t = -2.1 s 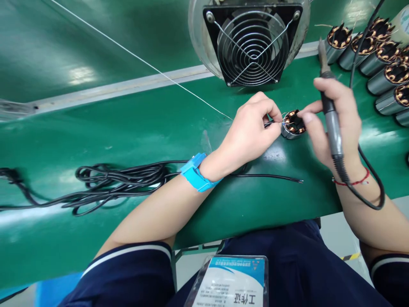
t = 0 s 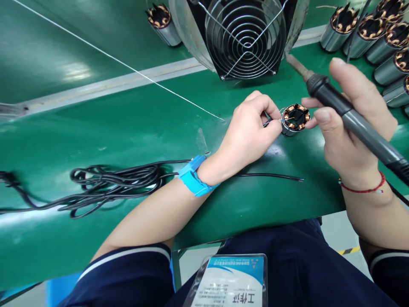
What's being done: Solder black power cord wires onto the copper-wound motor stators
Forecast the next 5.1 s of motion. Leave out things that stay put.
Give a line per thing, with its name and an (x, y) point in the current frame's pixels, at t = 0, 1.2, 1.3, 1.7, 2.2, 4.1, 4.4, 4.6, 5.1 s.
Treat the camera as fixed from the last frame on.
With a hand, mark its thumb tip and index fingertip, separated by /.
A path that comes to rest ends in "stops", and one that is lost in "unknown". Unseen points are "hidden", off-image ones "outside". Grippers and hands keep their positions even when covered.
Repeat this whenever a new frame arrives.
soldering iron: (350, 118) (316, 124) (315, 125) (321, 123) (324, 122) hidden hidden outside outside
copper-wound motor stator: (295, 119) (300, 127) (299, 128) (301, 128) (303, 128) (241, 80) stops
copper-wound motor stator: (164, 25) (164, 25) (164, 25) (164, 25) (164, 25) outside (184, 52) (249, 73) (327, 98)
copper-wound motor stator: hidden hidden hidden (176, 14) (176, 14) outside hidden (359, 132) (394, 90)
black power cord: (114, 176) (101, 179) (103, 178) (103, 178) (97, 180) (88, 164) stops
left hand: (232, 118)/(230, 121) (228, 115)/(223, 120) (234, 120)/(228, 123) (230, 122)/(226, 126) (233, 118)/(232, 130) outside/(38, 11) (114, 87)/(137, 96) (236, 138)/(233, 143) (208, 86)/(211, 75)
right hand: (270, 115)/(288, 61) (241, 130)/(236, 99) (240, 131)/(236, 98) (241, 133)/(239, 94) (244, 127)/(239, 99) unknown

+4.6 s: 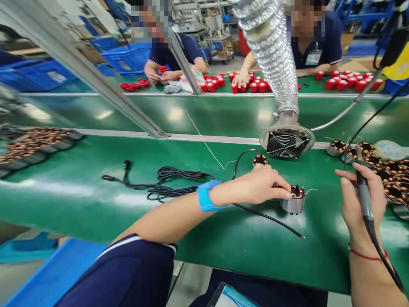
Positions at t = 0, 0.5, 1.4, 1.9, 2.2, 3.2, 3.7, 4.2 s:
soldering iron: (364, 194) (350, 197) (312, 213) (309, 218) (306, 216) (310, 216) (317, 219) (315, 218)
copper-wound motor stator: (256, 165) (306, 187) (296, 205) (294, 208) (292, 211) (297, 209) stops
copper-wound motor stator: (294, 200) (327, 192) (318, 193) stops
left hand: (246, 192)/(244, 196) (237, 162)/(240, 157) (235, 186)/(224, 197) (240, 191)/(238, 198) (244, 195)/(240, 199) (243, 205)/(243, 215) (244, 204)/(240, 210) (244, 205)/(237, 207)
right hand: (294, 176)/(305, 161) (288, 177)/(289, 165) (257, 206)/(250, 191) (245, 211)/(252, 187) (244, 212)/(250, 192) (249, 207)/(256, 187) (256, 206)/(264, 185) (256, 206)/(263, 185)

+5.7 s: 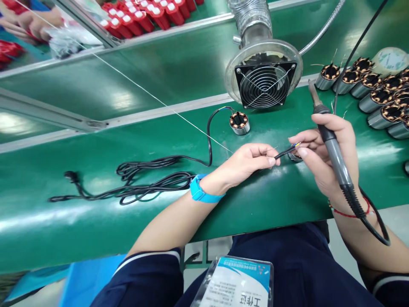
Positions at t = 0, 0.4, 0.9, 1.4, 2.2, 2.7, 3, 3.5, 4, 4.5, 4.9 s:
soldering iron: (332, 147) (331, 146) (313, 150) (317, 150) (315, 172) (311, 172) (313, 169) (313, 170) (323, 161) (313, 146) (314, 147)
copper-wound motor stator: (295, 154) (295, 154) (295, 154) (295, 154) (295, 154) (295, 154) (295, 154) (295, 154) (286, 148) (291, 149) (293, 149)
left hand: (235, 161)/(230, 164) (241, 161)/(230, 160) (241, 151)/(231, 168) (243, 150)/(237, 153) (235, 139)/(237, 144) (235, 137)/(237, 141) (236, 137)/(237, 141) (236, 134)/(237, 140) (236, 132)/(239, 134) (245, 135)/(248, 143) (243, 143)/(248, 147)
right hand: (251, 150)/(268, 118) (252, 147)/(269, 119) (239, 159)/(255, 128) (250, 151)/(260, 125) (264, 170)/(269, 163) (264, 170)/(267, 163) (267, 167)/(270, 160) (266, 166)/(269, 159) (266, 154)/(275, 129) (249, 143)/(256, 118) (250, 144)/(257, 122)

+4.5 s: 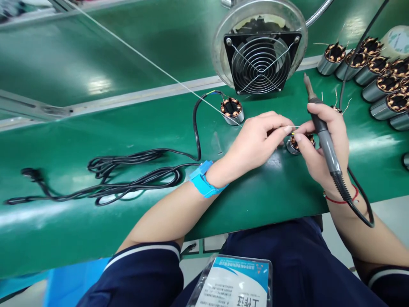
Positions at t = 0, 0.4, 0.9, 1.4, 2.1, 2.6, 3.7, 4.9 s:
soldering iron: (325, 139) (325, 141) (342, 157) (331, 183) (327, 183) (329, 181) (312, 148) (312, 150)
black power cord: (136, 183) (139, 182) (141, 182) (145, 181) (146, 181) (144, 182) stops
left hand: (246, 126)/(249, 135) (243, 135)/(248, 140) (231, 140)/(233, 142) (230, 141)/(231, 143) (233, 138)/(233, 141) (232, 139)/(232, 140) (239, 137)/(238, 142) (234, 142)/(235, 144)
right hand: (250, 135)/(260, 107) (251, 137)/(261, 111) (278, 148)/(291, 124) (271, 177)/(275, 172) (270, 177)/(274, 170) (267, 175)/(276, 162) (248, 145)/(258, 121) (252, 146)/(257, 121)

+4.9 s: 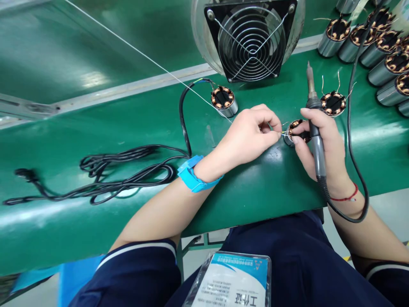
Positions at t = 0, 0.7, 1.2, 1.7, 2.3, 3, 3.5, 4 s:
soldering iron: (316, 139) (333, 187) (328, 185) (323, 172) (317, 165) (307, 133) (313, 131) (326, 128)
black power cord: (130, 181) (131, 180) (130, 180) (131, 181) (130, 182) (129, 178) (132, 180) (122, 179)
right hand: (249, 137)/(254, 108) (268, 178)/(274, 175) (266, 176)/(271, 174) (262, 164)/(271, 148) (251, 163)/(259, 133) (243, 142)/(236, 112) (241, 144)/(239, 111) (243, 137)/(246, 110)

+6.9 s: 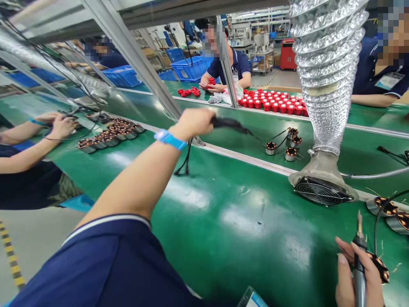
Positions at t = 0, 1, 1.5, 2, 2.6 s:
soldering iron: (360, 264) (358, 273) (369, 289) outside outside
copper-wound motor stator: (292, 135) (284, 137) stops
copper-wound motor stator: (296, 143) (285, 144) stops
black power cord: (220, 123) (231, 122) stops
black power cord: (217, 125) (232, 130) stops
copper-wound motor stator: (271, 148) (268, 156) (266, 182) (264, 219) outside
copper-wound motor stator: (291, 154) (291, 154) (285, 157) (301, 230) outside
left hand: (169, 112)/(168, 101) (222, 145)/(221, 142) (229, 150)/(226, 145) (221, 184)/(227, 181) (309, 273)/(328, 265)
right hand: (293, 254)/(300, 245) (285, 255)/(289, 242) (285, 253)/(289, 239) (302, 259)/(306, 244) (387, 305)/(396, 281)

